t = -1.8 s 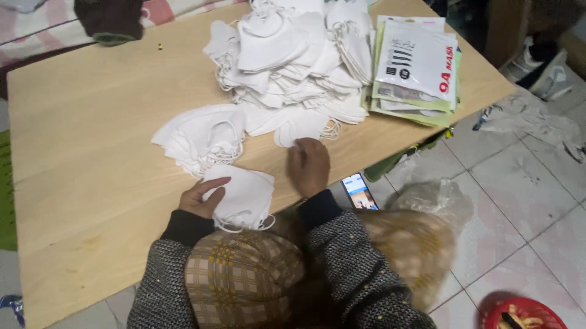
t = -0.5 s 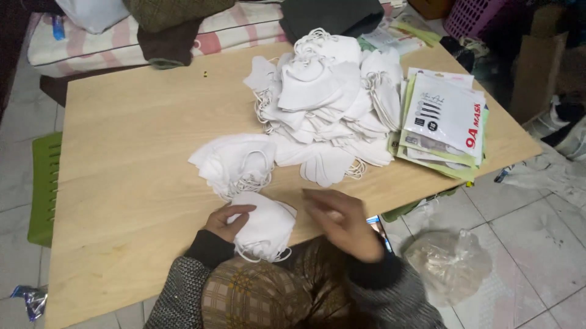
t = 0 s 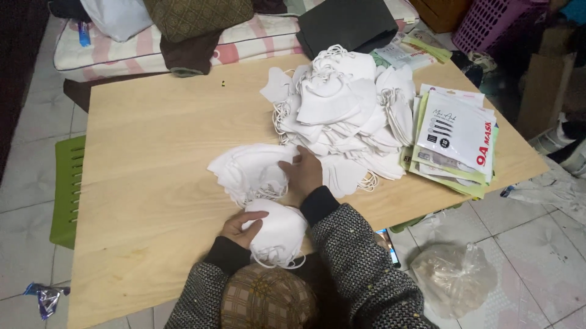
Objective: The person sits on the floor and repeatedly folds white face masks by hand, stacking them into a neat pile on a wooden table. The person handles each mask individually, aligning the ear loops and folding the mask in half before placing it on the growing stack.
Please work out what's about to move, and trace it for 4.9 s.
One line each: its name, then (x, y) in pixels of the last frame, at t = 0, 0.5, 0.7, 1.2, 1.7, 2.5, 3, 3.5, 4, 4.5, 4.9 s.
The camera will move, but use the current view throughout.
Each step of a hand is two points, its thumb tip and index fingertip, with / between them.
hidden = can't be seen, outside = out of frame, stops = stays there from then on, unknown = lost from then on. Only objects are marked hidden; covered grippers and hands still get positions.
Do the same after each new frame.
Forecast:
white face mask: (267, 164) (296, 170) (283, 209) hidden hidden hidden hidden hidden hidden hidden hidden
white face mask: hidden hidden (267, 167) (272, 165) (299, 186) (278, 222) hidden hidden hidden hidden hidden
white face mask: hidden hidden hidden hidden hidden (262, 166) (266, 165) (280, 210) hidden hidden hidden
white face mask: hidden hidden hidden hidden hidden hidden hidden (267, 164) (265, 166) (273, 176) (275, 214)
left hand: (260, 220)/(265, 212) (255, 212)/(261, 209) (247, 208)/(260, 211) (258, 214)/(260, 208) (244, 206)/(259, 207) (256, 211)/(260, 206) (259, 215)/(263, 207) (252, 210)/(263, 212) (262, 220)/(253, 193) (260, 217)/(266, 211) (252, 208)/(263, 218)
right hand: (280, 162)/(299, 147) (326, 166)/(327, 162) (311, 193)/(309, 191) (285, 170)/(298, 158) (325, 186)/(323, 187) (295, 208)/(300, 213) (270, 182)/(271, 176) (273, 249)/(278, 247) (283, 181)/(278, 165) (290, 180)/(288, 177) (294, 235)/(294, 234)

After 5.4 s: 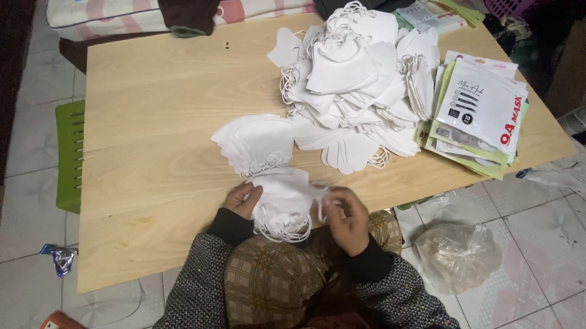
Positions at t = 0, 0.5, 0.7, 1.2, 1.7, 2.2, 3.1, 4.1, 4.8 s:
white face mask: (266, 139) (266, 139) (266, 139) (268, 140) (278, 189) hidden hidden hidden hidden
white face mask: hidden hidden hidden hidden (265, 139) (267, 142) (280, 195) hidden hidden
white face mask: hidden hidden hidden hidden hidden hidden (264, 140) (268, 143) (268, 153)
left hand: (260, 184)/(267, 186) (263, 185)/(267, 183) (262, 189)/(265, 186) (263, 191)/(262, 186) (252, 182)/(263, 185) (262, 193)/(249, 166) (258, 181)/(267, 187) stops
right hand: (322, 198)/(321, 195) (291, 216)/(294, 209) (289, 170)/(289, 168) (281, 156)/(277, 152) (287, 206)/(284, 201) (279, 165)/(275, 145) (284, 217)/(288, 212) (283, 155)/(284, 153) (291, 154)/(288, 148)

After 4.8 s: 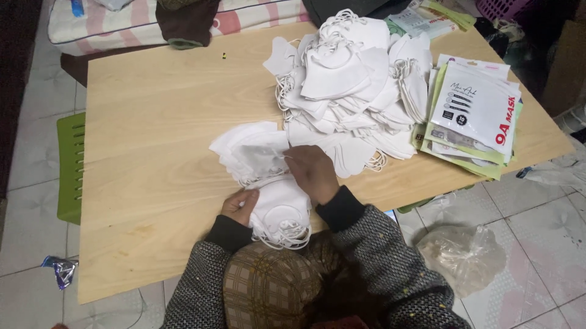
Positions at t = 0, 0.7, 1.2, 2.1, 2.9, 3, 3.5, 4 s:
stack of white face masks: (280, 212) (277, 213) (278, 212) (295, 213) (241, 168) (241, 188) (253, 204) (249, 200)
white face mask: (264, 159) (275, 198) hidden hidden hidden hidden hidden hidden
white face mask: hidden (260, 150) (261, 152) (297, 205) hidden hidden hidden hidden
white face mask: hidden hidden hidden hidden hidden hidden (288, 139) (276, 130)
left hand: (254, 189)/(260, 193) (264, 197)/(260, 193) (260, 199)/(253, 175) (278, 200)/(277, 195) (235, 181)/(227, 174) (230, 185)/(224, 181) (245, 196)/(236, 189) (238, 199)/(223, 180)
right hand: (287, 159)/(284, 153) (287, 216)/(280, 216) (276, 160)/(274, 158) (317, 234)/(318, 213) (362, 254)/(359, 244) (352, 256)/(346, 245) (299, 181)/(297, 158) (270, 172)/(272, 147)

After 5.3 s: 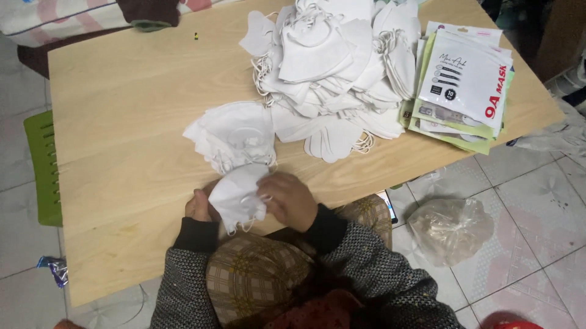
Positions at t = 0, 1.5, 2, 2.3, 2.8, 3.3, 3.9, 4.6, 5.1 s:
stack of white face masks: (236, 203) (234, 207) (242, 201) (240, 208) (241, 205) (243, 205) (235, 213) (242, 212) (247, 212)
white face mask: (243, 131) (231, 194) hidden hidden hidden hidden hidden hidden hidden
white face mask: hidden (239, 131) (235, 134) (240, 166) (240, 201) hidden hidden hidden hidden
white face mask: hidden hidden hidden hidden (241, 132) (253, 138) (241, 208) hidden hidden
left hand: (193, 189)/(219, 182) (224, 194)/(219, 179) (225, 194)/(225, 184) (217, 189)/(225, 186) (223, 195)/(218, 179) (222, 195)/(225, 188) (205, 184)/(223, 183) (225, 201)/(224, 189) (225, 203)/(225, 191)
right hand: (261, 202)/(255, 194) (238, 208)/(232, 195) (242, 150)/(248, 145) (258, 187)/(259, 183) (242, 168)/(240, 159) (250, 162)/(261, 158) (239, 234)/(248, 227) (257, 174)/(272, 146) (268, 179)/(281, 154)

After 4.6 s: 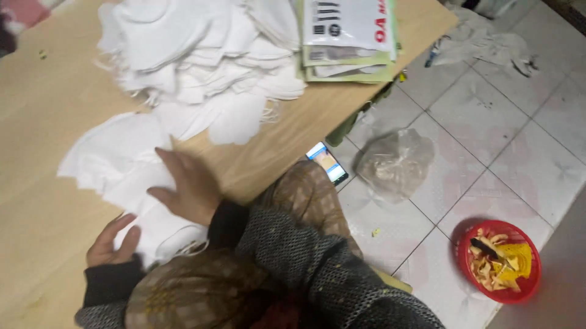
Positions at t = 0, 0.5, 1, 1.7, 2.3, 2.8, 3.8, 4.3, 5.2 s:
stack of white face masks: (165, 233) (173, 230) (171, 224) (146, 224) (149, 225) (152, 234) (157, 228) (149, 228) (152, 238)
white face mask: (139, 187) (152, 188) (179, 161) (144, 219) hidden hidden hidden hidden hidden
white face mask: hidden hidden hidden (126, 146) (126, 147) (140, 195) hidden hidden hidden
white face mask: hidden hidden hidden hidden hidden (121, 149) (143, 188) (142, 218) hidden
white face mask: hidden hidden hidden hidden hidden hidden hidden (116, 156) (133, 207)
left hand: (137, 229)/(132, 217) (139, 231)/(136, 218) (144, 224)/(141, 213) (123, 229)/(108, 216) (126, 229)/(123, 220) (105, 232)/(118, 221) (111, 232)/(127, 235) (126, 233)/(122, 220) (88, 236)/(138, 222)
right hand: (149, 190)/(157, 151) (168, 189)/(174, 156) (196, 164)/(199, 150) (150, 181)/(139, 160) (131, 181)/(138, 173) (167, 205)/(158, 207) (164, 210)/(157, 202) (151, 207)/(144, 200) (163, 215)/(155, 212)

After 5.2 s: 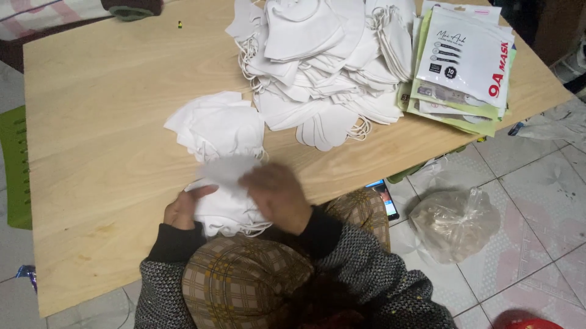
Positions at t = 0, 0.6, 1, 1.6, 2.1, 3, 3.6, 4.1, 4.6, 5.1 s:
stack of white face masks: (227, 208) (231, 203) (229, 200) (228, 196) (226, 201) (229, 200) (225, 201) (228, 200) (218, 212) (266, 196)
white face mask: (229, 128) (231, 128) (242, 132) (237, 188) hidden hidden hidden hidden hidden hidden
white face mask: hidden hidden hidden (232, 132) (230, 130) (246, 151) (225, 192) hidden hidden hidden
white face mask: hidden hidden hidden hidden hidden hidden (232, 130) (229, 127) (227, 193) (277, 191)
left hand: (183, 186)/(217, 189) (211, 199)/(212, 183) (212, 199)/(212, 187) (205, 197)/(203, 189) (204, 197)/(207, 191) (204, 195)/(208, 188) (205, 191)/(207, 184) (204, 196)/(206, 187) (182, 197)/(187, 201) (246, 187)/(243, 178)
right hand: (246, 191)/(238, 185) (239, 154)/(230, 146) (263, 161)/(248, 158) (244, 220)/(238, 211) (242, 158)/(229, 136) (281, 172)/(273, 164) (252, 189)/(246, 181) (237, 149)/(233, 139) (249, 203)/(234, 201) (289, 201)/(295, 157)

